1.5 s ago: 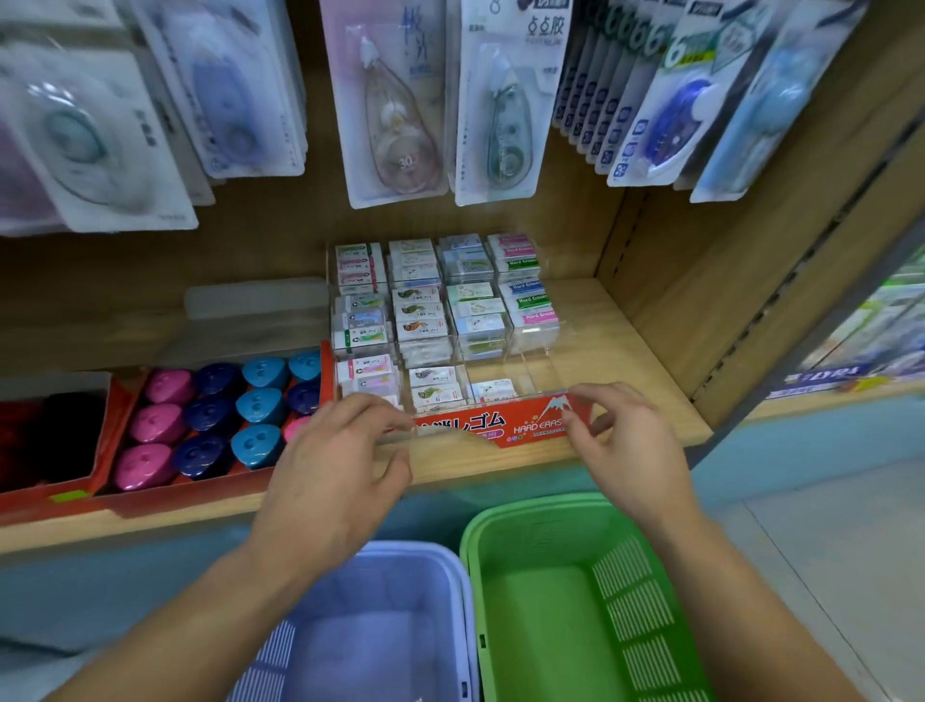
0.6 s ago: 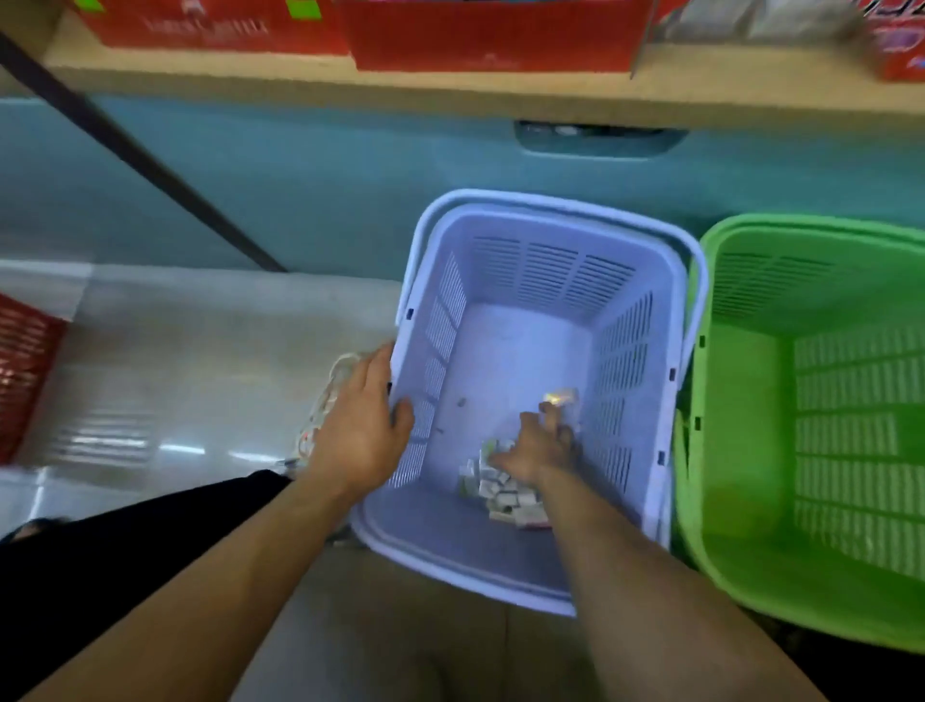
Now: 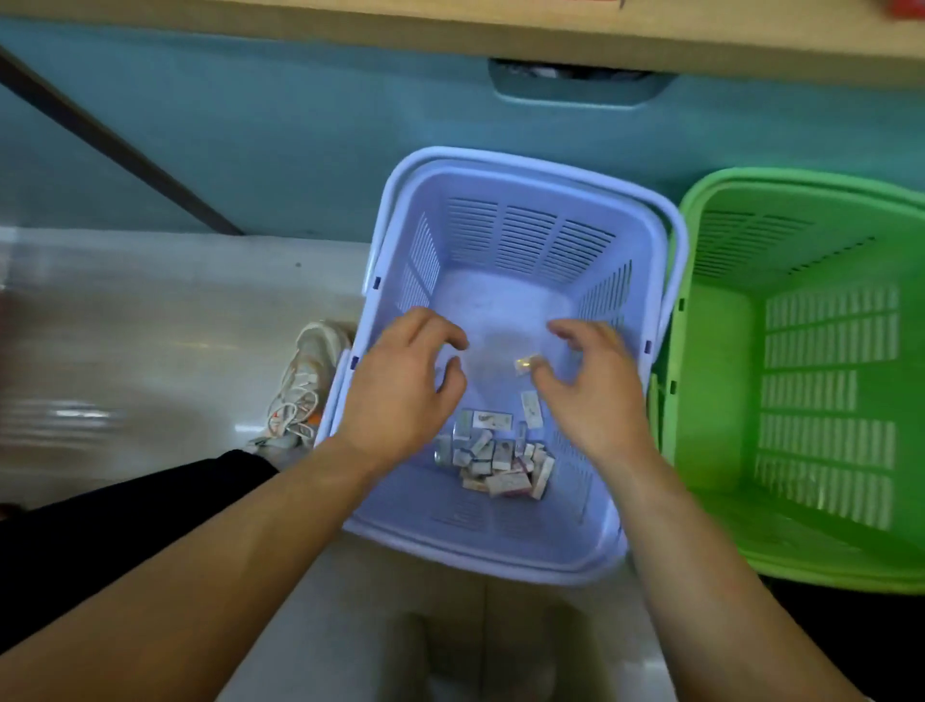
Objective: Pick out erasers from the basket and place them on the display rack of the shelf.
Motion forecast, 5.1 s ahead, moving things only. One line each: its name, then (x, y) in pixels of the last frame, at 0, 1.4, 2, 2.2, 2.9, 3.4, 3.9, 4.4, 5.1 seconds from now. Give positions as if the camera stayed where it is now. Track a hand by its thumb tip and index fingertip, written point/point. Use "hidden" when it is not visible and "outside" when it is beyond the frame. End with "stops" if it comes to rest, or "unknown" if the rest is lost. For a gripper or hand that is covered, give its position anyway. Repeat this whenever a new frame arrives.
blue plastic basket: (503, 362) (488, 365) (481, 367) (474, 370) (458, 331) stops
handful of wrapped erasers: (499, 456) (519, 474) (517, 466) (519, 450) (535, 359) (493, 348) (530, 372) (589, 271) outside
white and blue eraser: hidden hidden hidden hidden hidden (489, 435) (584, 374) (731, 299) outside
pale blue wrapped eraser: hidden hidden hidden hidden hidden hidden hidden (568, 178) outside
white eraser with pink stripe: hidden hidden hidden hidden hidden hidden hidden (589, 224) outside
left hand: (452, 358)/(455, 338) (521, 507)/(530, 448) (517, 491)/(526, 445) (522, 471)/(530, 429) (565, 353)/(536, 315) (510, 325)/(481, 298) (556, 359)/(539, 320) (603, 257)/(598, 203) outside
right hand: (535, 359)/(548, 325) (606, 403)/(681, 332) (602, 401)/(679, 333) (599, 399)/(678, 331) (548, 435)/(579, 412) (511, 460)/(504, 436) (572, 392)/(580, 360) (711, 297)/(747, 233) outside

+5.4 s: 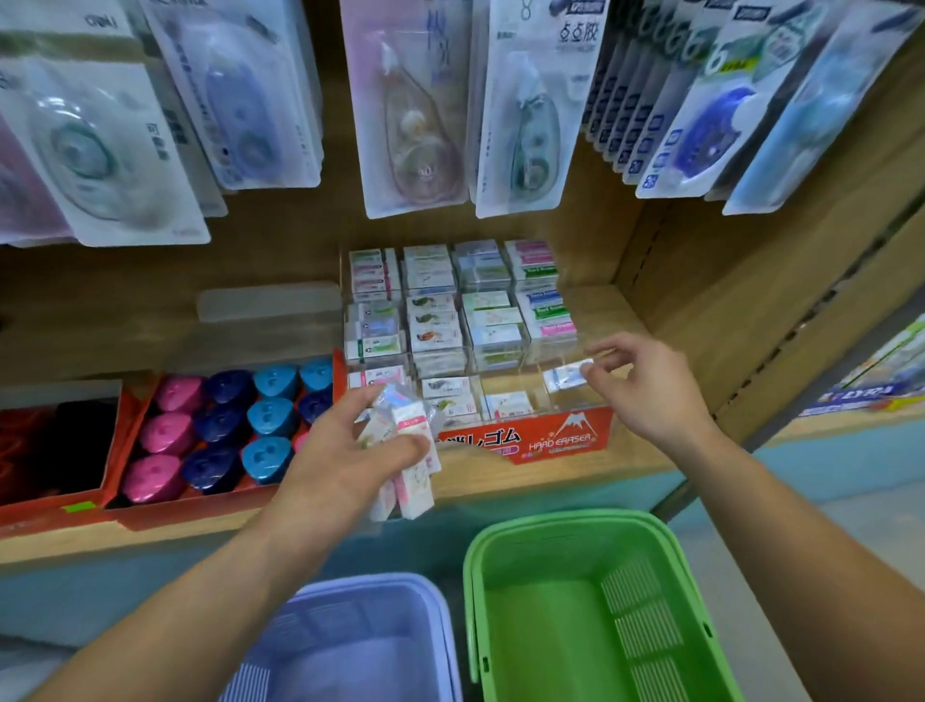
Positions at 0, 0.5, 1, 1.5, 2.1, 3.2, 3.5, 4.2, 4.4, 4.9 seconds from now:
handful of wrapped erasers: (402, 450) (420, 457) (414, 464) (368, 482) (375, 486) (408, 476) (398, 474) (340, 477) (350, 479) (382, 474)
white and blue eraser: (568, 375) (564, 394) stops
pale blue wrapped eraser: (393, 398) (412, 406) (410, 408) (407, 411) (471, 438) (552, 378) stops
white printed eraser: hidden hidden (431, 507) (388, 521) (397, 524) (432, 508) (425, 504) (402, 483) (412, 488) (456, 469)
white eraser with pink stripe: (412, 424) (429, 432) (429, 433) (399, 445) (401, 450) (431, 442) (419, 437) (366, 454) (374, 458) (407, 453)
left hand: (425, 442)/(415, 391) (442, 446)/(420, 396) (447, 455)/(433, 405) (393, 473)/(392, 431) (404, 470)/(403, 432) (432, 458)/(433, 425) (426, 453)/(419, 420) (374, 465)/(372, 428) (384, 465)/(378, 432) (418, 459)/(407, 426)
right hand: (587, 363)/(586, 350) (579, 365)/(569, 347) (458, 440)/(446, 419) (431, 445)/(431, 445) (463, 447)/(465, 398) (583, 347)/(582, 338) (432, 469)/(437, 448) (406, 477)/(418, 437) (423, 468)/(426, 445) (481, 460)/(492, 442)

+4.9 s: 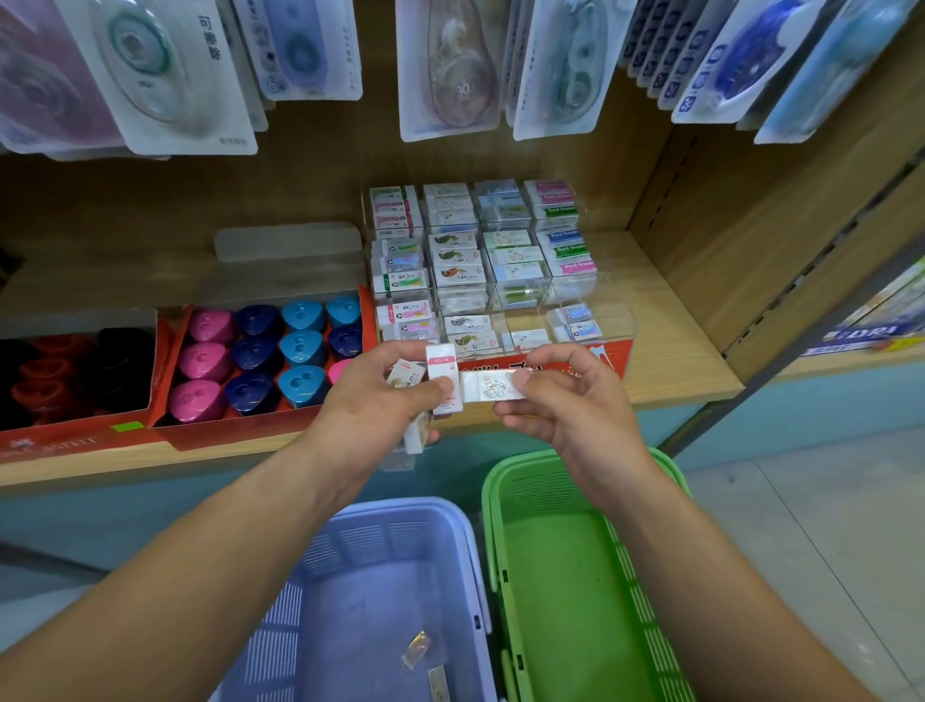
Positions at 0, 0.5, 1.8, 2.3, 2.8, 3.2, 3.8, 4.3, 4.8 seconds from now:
handful of wrapped erasers: (419, 394) (406, 382) (385, 384) (402, 398) (409, 408) (366, 391) (384, 379) (404, 379) (399, 372)
white printed eraser: (493, 385) (564, 325) hidden hidden (531, 335) stops
white eraser with pink stripe: (442, 375) (425, 369) (452, 365) (456, 374) (467, 391) (519, 358) (604, 283) (583, 324) hidden
white eraser with orange fruit print: hidden hidden hidden hidden hidden (371, 446) (392, 436) (411, 434) (414, 419)
left hand: (453, 379)/(441, 350) (434, 372)/(426, 345) (431, 372)/(424, 344) (451, 397)/(446, 373) (460, 409)/(455, 384) (409, 392)/(403, 365) (425, 380)/(420, 355) (441, 387)/(441, 359) (430, 355)/(426, 347)
right hand: (514, 379)/(524, 364) (579, 321)/(585, 314) (469, 349)/(468, 340) (469, 373)/(465, 353) (474, 384)/(477, 362) (507, 355)/(522, 347) (610, 279)/(623, 264) (587, 309)/(589, 307) (557, 349)/(550, 345)

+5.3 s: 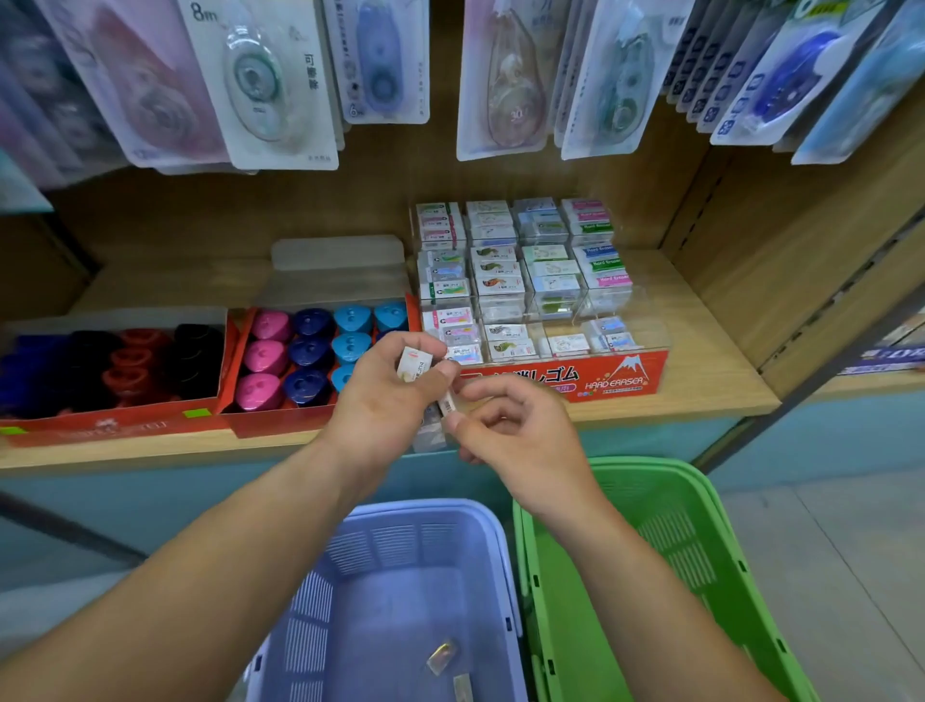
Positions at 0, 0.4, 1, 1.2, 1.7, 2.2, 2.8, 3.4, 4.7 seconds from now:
handful of wrapped erasers: (418, 376) (420, 384) (424, 390) (419, 378) (404, 402) (385, 370) (413, 398) (433, 386) hidden
white eraser with orange fruit print: (447, 404) (473, 399) (533, 383) (533, 327) (507, 330) stops
clear eraser with green label: hidden (427, 446) (416, 446) (414, 437) (403, 428) (416, 398) (460, 410) (525, 397) hidden
white eraser with green fruit print: hidden hidden hidden hidden hidden (381, 356) (413, 397) (432, 386) (486, 352)
left hand: (451, 361)/(445, 353) (454, 390)/(453, 373) (457, 401)/(457, 386) (452, 383)/(451, 374) (415, 355)/(431, 351) (399, 340)/(414, 338) (455, 404)/(448, 392) (445, 409)/(462, 364) (475, 373)/(489, 339)
right hand: (447, 418)/(460, 398) (479, 427)/(483, 395) (554, 393)/(547, 373) (555, 320)/(551, 311) (531, 311)/(528, 300) (423, 425)/(427, 404) (454, 432)/(464, 430) (539, 391)/(536, 374) (513, 347)/(511, 323)

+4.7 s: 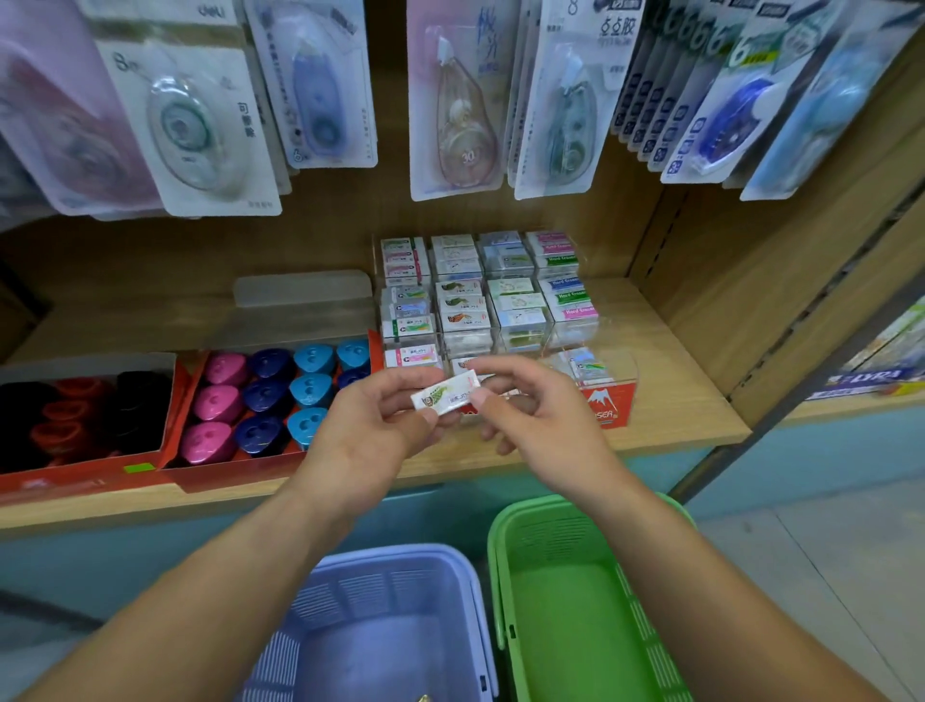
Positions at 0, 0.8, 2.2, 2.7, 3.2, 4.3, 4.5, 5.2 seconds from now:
blue plastic basket: (373, 630) (373, 630) (373, 630) (373, 630) outside outside outside outside
white eraser with green fruit print: (447, 394) (518, 372) (474, 389) hidden hidden hidden hidden hidden
left hand: (435, 417)/(448, 381) (431, 428)/(422, 374) outside outside/(405, 692) outside outside outside outside
right hand: (473, 389)/(470, 365) (533, 364)/(530, 352) outside/(513, 682) outside stops

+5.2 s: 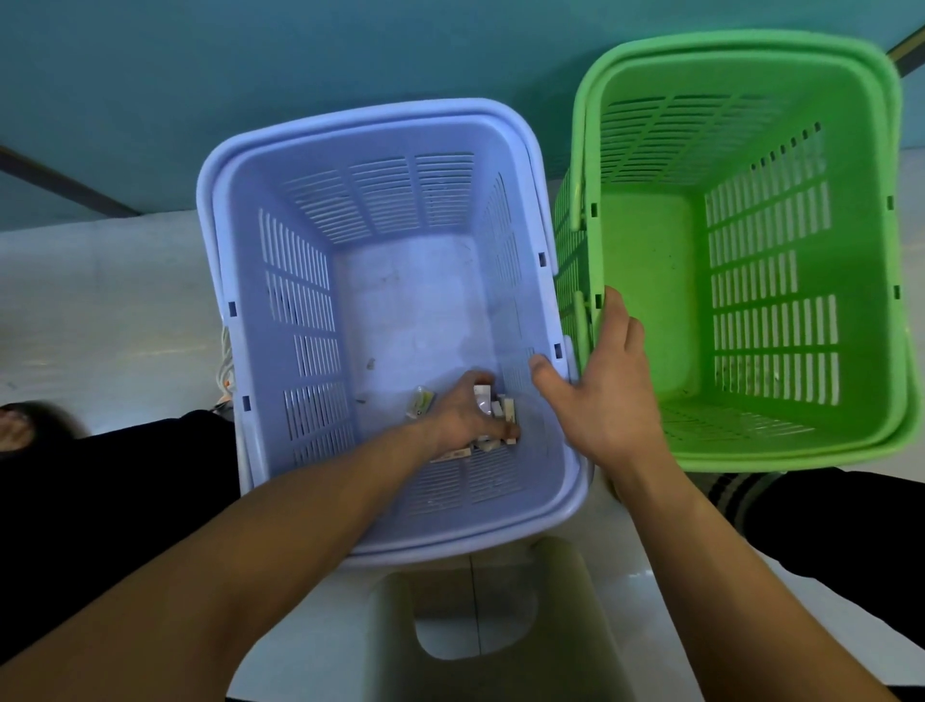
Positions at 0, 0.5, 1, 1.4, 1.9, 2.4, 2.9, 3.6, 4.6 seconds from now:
blue plastic basket: (393, 330) (391, 332) (392, 334) (390, 336) (392, 337) (408, 372) stops
handful of white fruit-print erasers: (493, 411) (499, 417) (500, 419) (497, 418) (482, 387) (471, 296) (428, 308) (448, 297) (437, 246)
left hand: (518, 434)/(499, 385) (518, 443)/(502, 388) (519, 444)/(503, 396) (520, 446)/(505, 402) (492, 403)/(482, 378) (488, 306)/(472, 267) (475, 331)/(436, 266) (477, 287)/(445, 246) (452, 207)/(434, 186)
right hand: (534, 357)/(611, 287) (534, 360)/(609, 288) (537, 364)/(608, 288) (536, 366)/(609, 288) (534, 363)/(608, 284) (515, 349)/(597, 244) (435, 374)/(447, 266) (471, 307)/(463, 272) (419, 340)/(468, 312)

